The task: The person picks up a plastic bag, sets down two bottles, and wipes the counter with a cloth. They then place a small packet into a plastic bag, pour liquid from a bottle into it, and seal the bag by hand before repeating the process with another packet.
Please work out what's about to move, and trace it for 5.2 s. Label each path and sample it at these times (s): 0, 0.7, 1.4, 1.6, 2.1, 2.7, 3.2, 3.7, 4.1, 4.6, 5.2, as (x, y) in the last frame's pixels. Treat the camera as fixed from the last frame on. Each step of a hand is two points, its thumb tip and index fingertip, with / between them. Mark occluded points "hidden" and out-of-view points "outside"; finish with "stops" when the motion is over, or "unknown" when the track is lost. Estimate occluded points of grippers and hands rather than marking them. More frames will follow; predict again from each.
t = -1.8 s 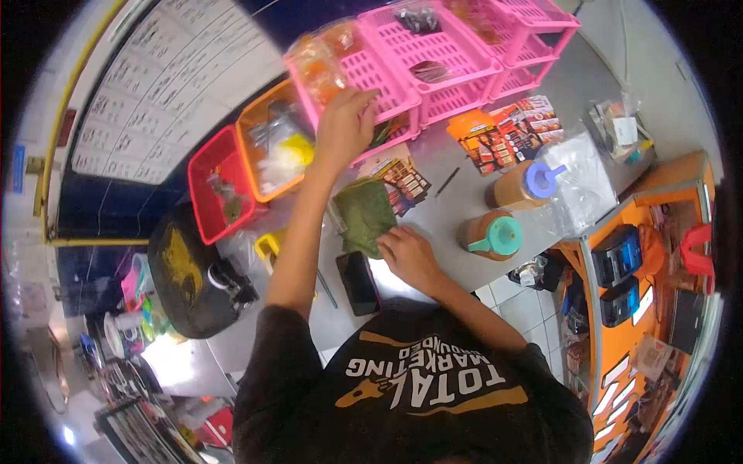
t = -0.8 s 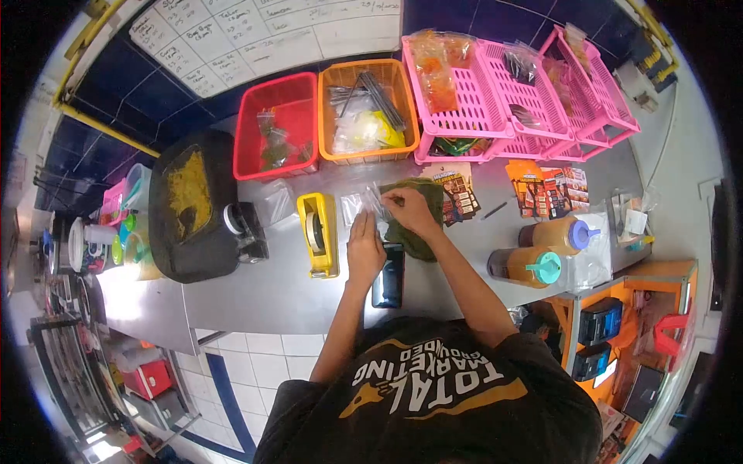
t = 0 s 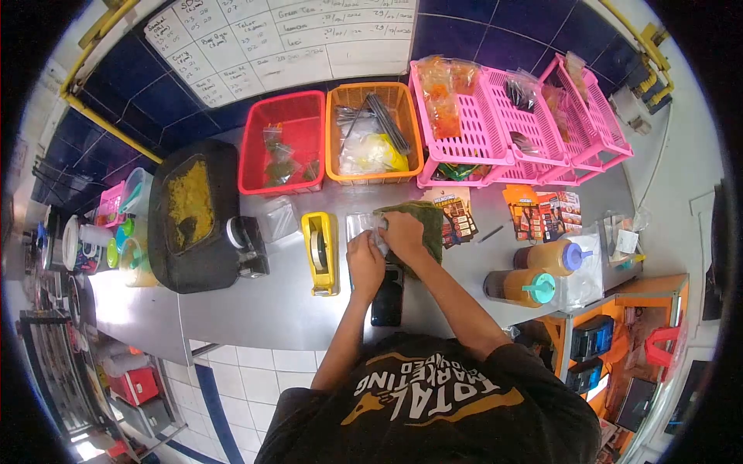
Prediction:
sauce squeeze bottle with teal cap: (519, 287) (519, 287) (519, 287) (519, 287) (519, 287) (519, 287) (519, 287) (519, 287) (522, 284) (528, 301) (632, 362)
small clear zip bag: (375, 230) (389, 223) (447, 268) (441, 277) (448, 285) (466, 279) (478, 301) (489, 309) (559, 313) (540, 316) (540, 361)
left hand: (371, 241)/(370, 233) (378, 245)/(372, 233) (434, 274)/(430, 274) (434, 286)/(427, 290) (440, 287)/(433, 296) (453, 283)/(444, 291) (469, 310)/(486, 286) (479, 315)/(491, 298) (537, 315)/(546, 301) (526, 317)/(529, 303) (539, 356)/(552, 342)
right hand: (378, 227)/(383, 216) (403, 218)/(407, 215) (439, 269)/(441, 263) (440, 282)/(439, 275) (447, 298)/(446, 282) (471, 286)/(475, 277) (469, 301)/(464, 303) (488, 306)/(476, 303) (537, 295)/(517, 271) (555, 309)/(536, 285) (624, 397)/(652, 321)

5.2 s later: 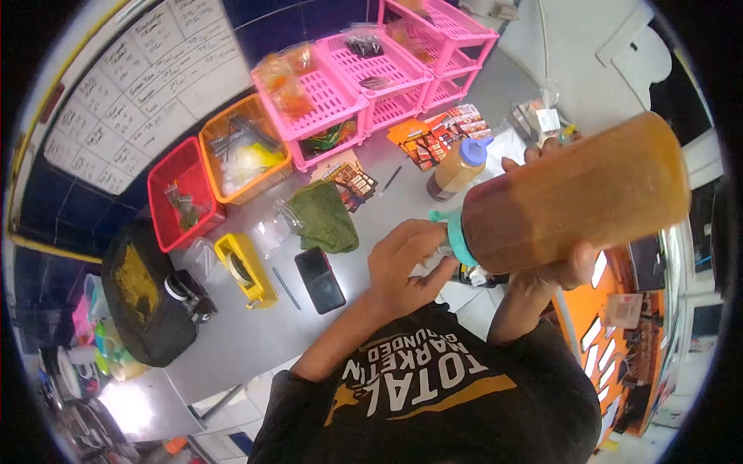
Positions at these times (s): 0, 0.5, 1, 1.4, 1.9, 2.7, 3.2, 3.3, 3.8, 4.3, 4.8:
sauce squeeze bottle with teal cap: (569, 200) (542, 181) (529, 180) (458, 205) (434, 215) stops
small clear zip bag: (432, 258) (423, 255) (420, 259) (383, 256) (356, 246) (515, 290) (571, 310) (576, 317) (559, 307) (462, 219) (374, 80)
left hand: (452, 258)/(446, 232) (438, 253)/(427, 228) (434, 254)/(422, 229) (401, 243)/(393, 229) (388, 231)/(385, 217) (542, 291)/(541, 262) (580, 309)/(582, 306) (589, 320)/(592, 317) (581, 313)/(585, 311) (458, 196)/(465, 191) (372, 66)/(374, 64)
right hand: (582, 244)/(569, 145) (555, 235)/(545, 115) (550, 216)/(530, 124) (491, 185)/(462, 178) (448, 206)/(429, 201) (563, 330)/(571, 305) (614, 349)/(619, 342) (613, 348)/(618, 339) (592, 322)/(602, 325) (515, 230)/(532, 226) (409, 276)/(406, 264)

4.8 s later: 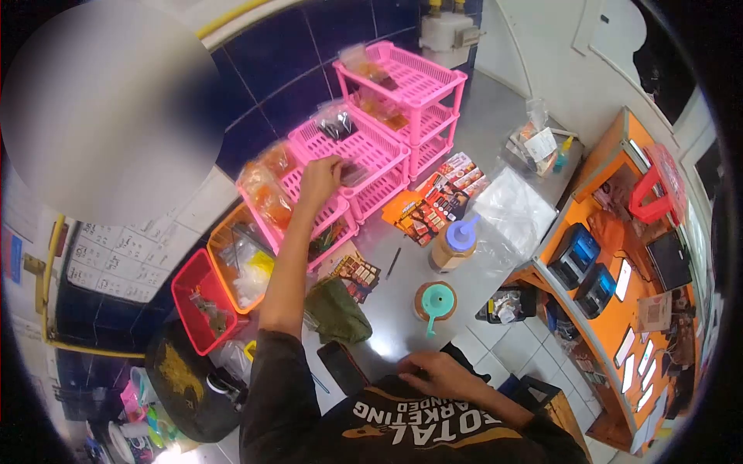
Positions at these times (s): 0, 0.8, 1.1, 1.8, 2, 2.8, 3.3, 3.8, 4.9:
small clear zip bag: hidden (298, 324) (295, 325) (303, 319) (301, 320) (330, 339) (344, 354) (355, 360) (353, 341)
left hand: (341, 165)/(343, 161) (303, 342)/(295, 332) (302, 345)/(295, 334) (299, 345)/(293, 335) (301, 344)/(295, 334) (325, 344)/(327, 351) (341, 353)/(345, 359) (354, 360)/(355, 367) (351, 350)/(341, 332)
right hand: (406, 378)/(403, 367) (304, 318)/(302, 316) (299, 325)/(298, 320) (304, 314)/(309, 311) (307, 311)/(310, 308) (336, 328)/(340, 322) (351, 361)/(357, 354) (361, 363)/(361, 356) (366, 336)/(370, 330)

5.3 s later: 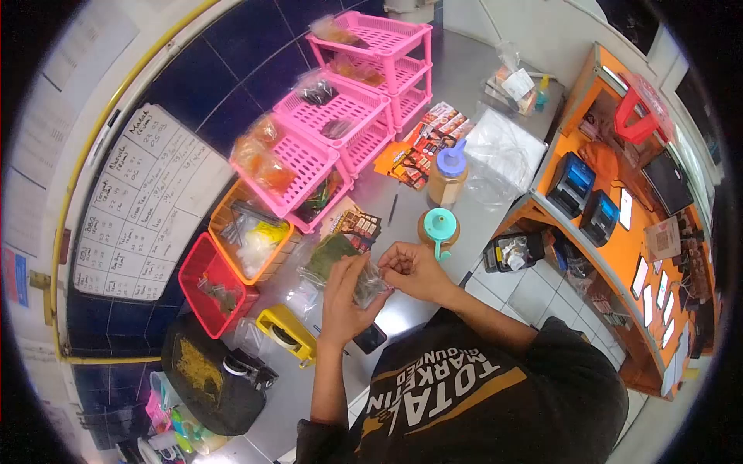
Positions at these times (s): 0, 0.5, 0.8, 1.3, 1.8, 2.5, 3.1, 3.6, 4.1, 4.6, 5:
sauce squeeze bottle with teal cap: (439, 229) (439, 229) (439, 229) (439, 229) (439, 229) (440, 243) (498, 214) (475, 212) (472, 213) (468, 222) (434, 254)
small clear zip bag: (369, 284) (366, 287) (371, 307) (369, 309) (377, 276) (400, 283) (425, 291) (421, 293) (424, 293) (413, 300) (397, 293)
left hand: (384, 291)/(368, 255) (383, 298)/(367, 264) (378, 315)/(377, 283) (379, 324)/(383, 291) (386, 288)/(386, 271) (430, 259)/(427, 240) (440, 289)/(416, 277) (431, 288)/(404, 278) (436, 291)/(408, 279) (425, 292)/(406, 282) (400, 291)/(388, 285)
right hand: (384, 273)/(382, 265) (389, 283)/(380, 275) (386, 306)/(378, 303) (394, 313)/(389, 310) (412, 305)/(413, 295) (468, 227)/(440, 226) (567, 261)/(490, 131) (517, 242)/(480, 138) (522, 217)/(483, 144) (500, 201)/(472, 184) (449, 225)/(426, 232)

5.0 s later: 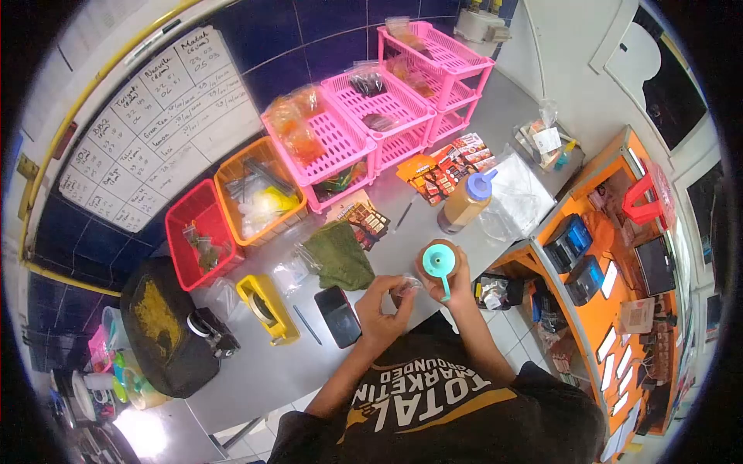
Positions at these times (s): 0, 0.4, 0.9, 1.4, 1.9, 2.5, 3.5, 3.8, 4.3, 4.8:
sauce squeeze bottle with teal cap: (441, 266) (444, 250) stops
small clear zip bag: (404, 291) (393, 278) (401, 299) (398, 298) (398, 294) (378, 209) (374, 119) stops
small clear zip bag: hidden hidden hidden hidden hidden hidden (305, 258) (299, 262) (294, 265) (320, 254)
left hand: (411, 289)/(403, 280) (387, 275)/(378, 250) (391, 295)/(406, 257) (395, 302)/(400, 289) (391, 295)/(394, 289) (363, 190)/(366, 192) (303, 269)/(296, 265) (302, 284)/(295, 274) (293, 275)/(285, 272) (302, 260)/(308, 260)
right hand: (460, 244)/(437, 244) (444, 268)/(425, 270) (426, 300)/(419, 278) (419, 297)/(418, 286) (419, 288)/(428, 284) (426, 243)/(433, 234) (317, 254)/(317, 250) (306, 258)/(308, 256) (303, 261)/(302, 259) (324, 255)/(326, 250)

